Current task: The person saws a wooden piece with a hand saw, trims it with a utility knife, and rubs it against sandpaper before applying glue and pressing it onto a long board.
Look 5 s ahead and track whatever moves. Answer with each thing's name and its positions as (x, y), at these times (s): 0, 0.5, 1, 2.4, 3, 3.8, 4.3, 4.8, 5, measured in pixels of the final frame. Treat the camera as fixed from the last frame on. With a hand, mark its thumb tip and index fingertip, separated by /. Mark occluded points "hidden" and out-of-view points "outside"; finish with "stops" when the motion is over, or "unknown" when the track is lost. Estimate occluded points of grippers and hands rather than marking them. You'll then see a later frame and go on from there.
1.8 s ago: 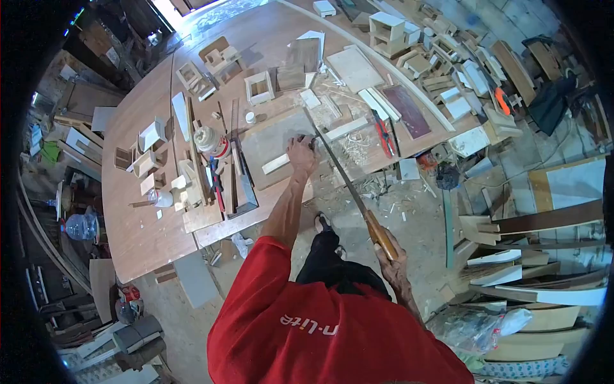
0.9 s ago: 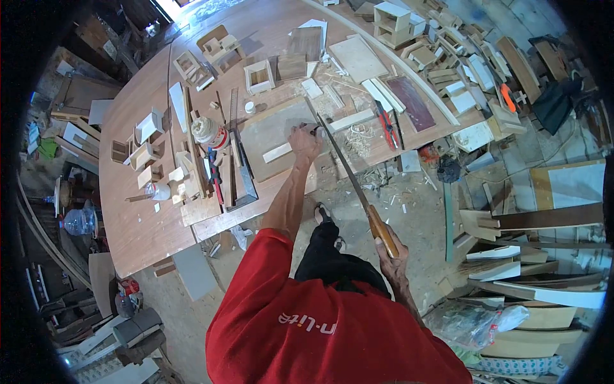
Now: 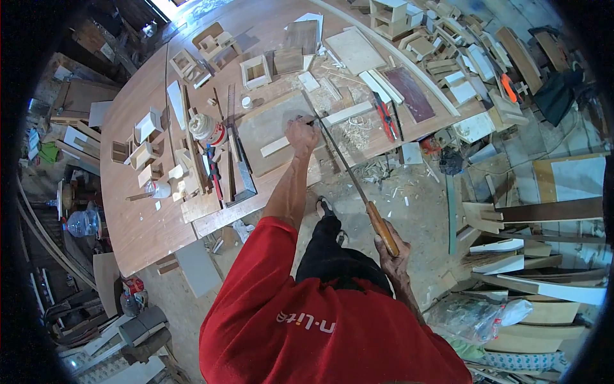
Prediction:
hand saw with wooden handle: (359, 187) (357, 186) (347, 166) (350, 179) (338, 157) (348, 175) (345, 170) (341, 159) (351, 184)
left hand: (316, 122)/(313, 120) (316, 127)/(313, 121) (316, 126)/(314, 121) (315, 138)/(312, 125) stops
right hand: (377, 238)/(385, 223) (375, 234)/(382, 218) (367, 213)/(372, 198) (367, 229)/(374, 210) (357, 210)/(362, 190) (366, 227)/(372, 210) (363, 217)/(367, 200) (359, 208)/(364, 191) (369, 235)/(374, 216)

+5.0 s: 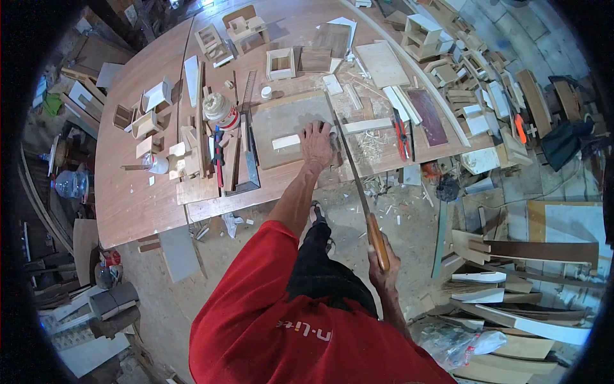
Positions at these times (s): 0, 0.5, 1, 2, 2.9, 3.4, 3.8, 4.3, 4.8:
hand saw with wooden handle: (363, 195) (363, 194) (361, 185) (350, 154) (352, 156) (363, 192) (363, 199) stops
right hand: (372, 248)/(380, 230) (372, 246)/(379, 230) (371, 234)/(380, 220) (358, 199)/(365, 186) (362, 199)/(368, 186) (370, 244)/(376, 227) (370, 252)/(378, 236) stops

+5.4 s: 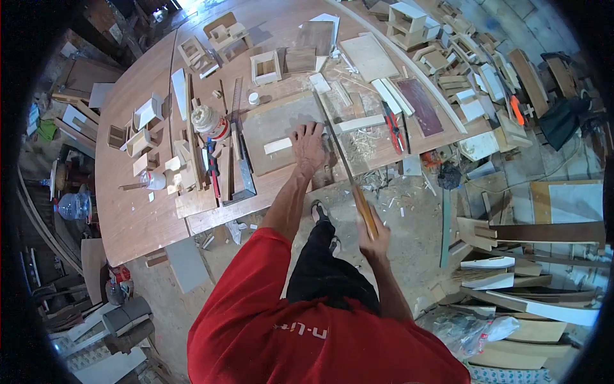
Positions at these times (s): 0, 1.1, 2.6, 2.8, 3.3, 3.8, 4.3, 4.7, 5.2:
hand saw with wooden handle: (348, 171) (352, 177) (356, 197) (346, 160) (347, 169) (358, 199) (357, 196) (358, 195) (352, 177)
right hand: (360, 214)/(366, 200) (364, 227)/(372, 212) (366, 247)/(372, 232) (357, 210)/(363, 197) (358, 220)/(365, 203) (366, 251)/(375, 233) (366, 249)/(376, 231) (367, 248)/(377, 232) (365, 229)/(372, 212)

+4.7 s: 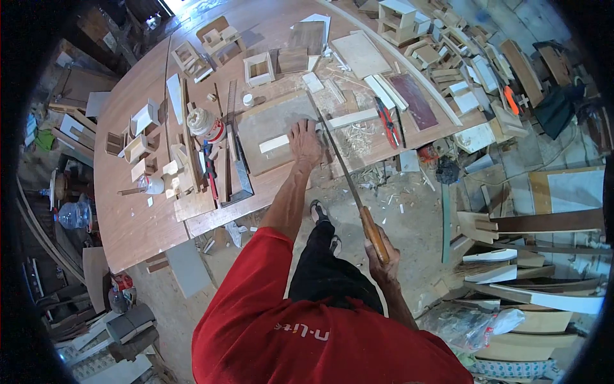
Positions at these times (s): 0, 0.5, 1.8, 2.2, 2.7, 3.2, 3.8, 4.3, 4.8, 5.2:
hand saw with wooden handle: (354, 190) (348, 172) (340, 156) (339, 153) (348, 175) (355, 188) (348, 178) (343, 160) (342, 159) (340, 153)
right hand: (366, 243)/(375, 226) (363, 224)/(370, 207) (355, 201)/(360, 184) (352, 206)/(360, 188) (362, 226)/(370, 207) (367, 238)/(373, 222) (361, 228)/(369, 209) (355, 211)/(363, 193) (357, 207)/(363, 190) (355, 205)/(362, 188)

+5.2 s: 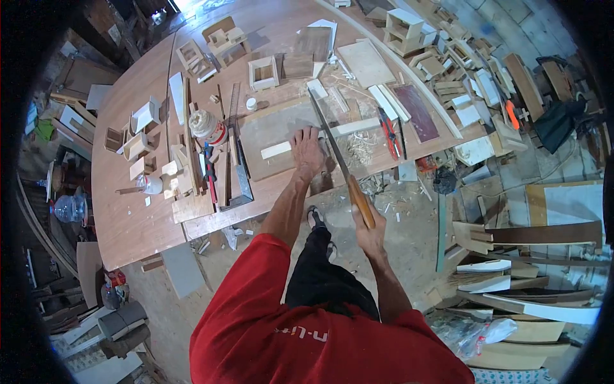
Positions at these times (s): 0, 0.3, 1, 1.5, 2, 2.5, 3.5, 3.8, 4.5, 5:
hand saw with wooden handle: (342, 163) (352, 195) (349, 189) (353, 201) (352, 199) (350, 189) (344, 173) (348, 186) (353, 207) (353, 204)
right hand: (355, 215)/(362, 198) (363, 244)/(371, 228) (358, 236)/(367, 220) (363, 253)/(371, 235) (365, 249)/(371, 234) (359, 236)/(367, 221) (355, 220)/(362, 203) (359, 235)/(367, 217) (362, 255)/(370, 237) (360, 253)/(368, 240)

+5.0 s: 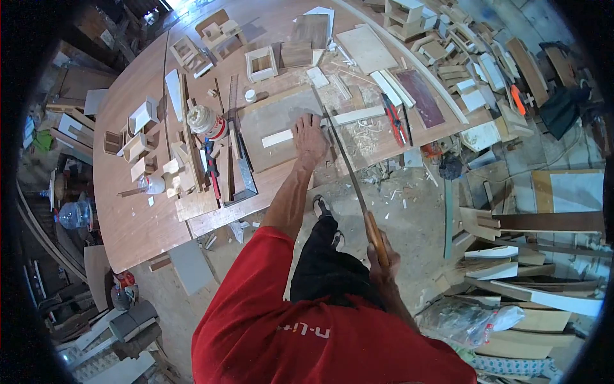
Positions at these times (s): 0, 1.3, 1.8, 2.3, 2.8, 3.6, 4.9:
hand saw with wooden handle: (360, 194) (361, 194) (357, 188) (357, 178) (348, 169) (358, 197) (344, 160)
right hand: (369, 244)/(376, 230) (374, 245)/(380, 228) (368, 235)/(377, 216) (366, 226)/(373, 209) (362, 218)/(367, 204) (369, 249)/(375, 233) (359, 211)/(363, 195)

